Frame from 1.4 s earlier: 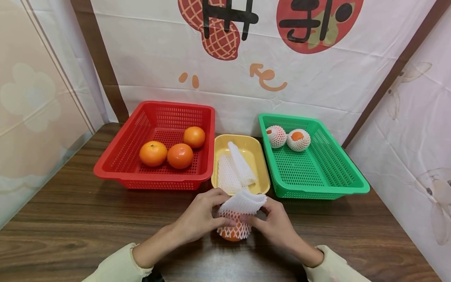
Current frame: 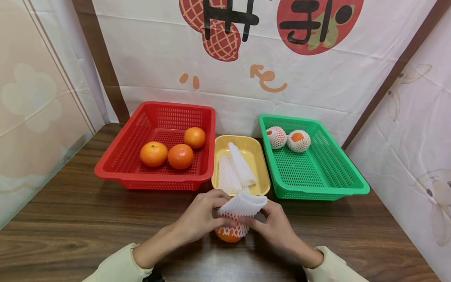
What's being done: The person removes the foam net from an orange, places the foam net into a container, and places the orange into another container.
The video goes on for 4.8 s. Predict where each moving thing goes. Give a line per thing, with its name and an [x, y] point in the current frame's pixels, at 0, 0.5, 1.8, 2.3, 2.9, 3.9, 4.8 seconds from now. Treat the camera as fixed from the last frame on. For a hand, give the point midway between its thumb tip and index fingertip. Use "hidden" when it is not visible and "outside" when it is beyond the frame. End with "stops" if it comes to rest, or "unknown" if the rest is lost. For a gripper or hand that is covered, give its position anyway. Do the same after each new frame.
orange: [231, 226] [228, 228] [227, 226] [228, 225] [228, 224] [228, 227] [186, 160]
white foam net: [238, 213] [236, 215] [238, 207] [242, 200] [248, 172] [234, 166] [234, 166]
left hand: [227, 218] [225, 218] [225, 213] [227, 211] [225, 221] [225, 225] [183, 157]
right hand: [232, 211] [227, 215] [230, 212] [235, 206] [247, 185] [241, 160] [282, 142]

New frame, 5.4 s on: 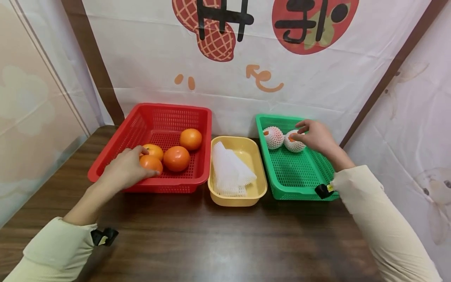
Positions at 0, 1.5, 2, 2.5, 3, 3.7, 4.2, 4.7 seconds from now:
orange: [295, 141] [292, 141] [294, 142] [296, 139] [297, 136] [261, 164] [226, 211] [220, 229]
white foam net: [295, 143] [290, 142] [292, 143] [294, 139] [296, 135] [265, 166] [230, 211] [223, 229]
left hand: [145, 162] [145, 159] [143, 159] [141, 157] [141, 153] [195, 172] [219, 209] [211, 227]
right hand: [283, 131] [283, 140] [285, 141] [288, 138] [289, 135] [259, 167] [228, 211] [222, 225]

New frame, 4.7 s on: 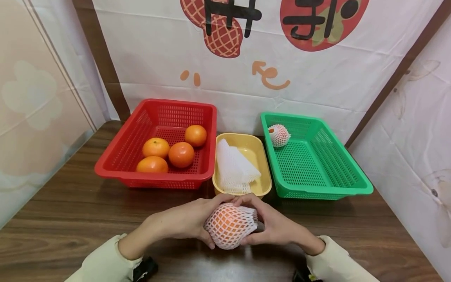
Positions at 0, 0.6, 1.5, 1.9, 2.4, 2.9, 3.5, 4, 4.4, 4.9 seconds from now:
left hand: [218, 224] [215, 216] [217, 220] [217, 217] [216, 218] [218, 215] [217, 217] [222, 215] [221, 219] [220, 214]

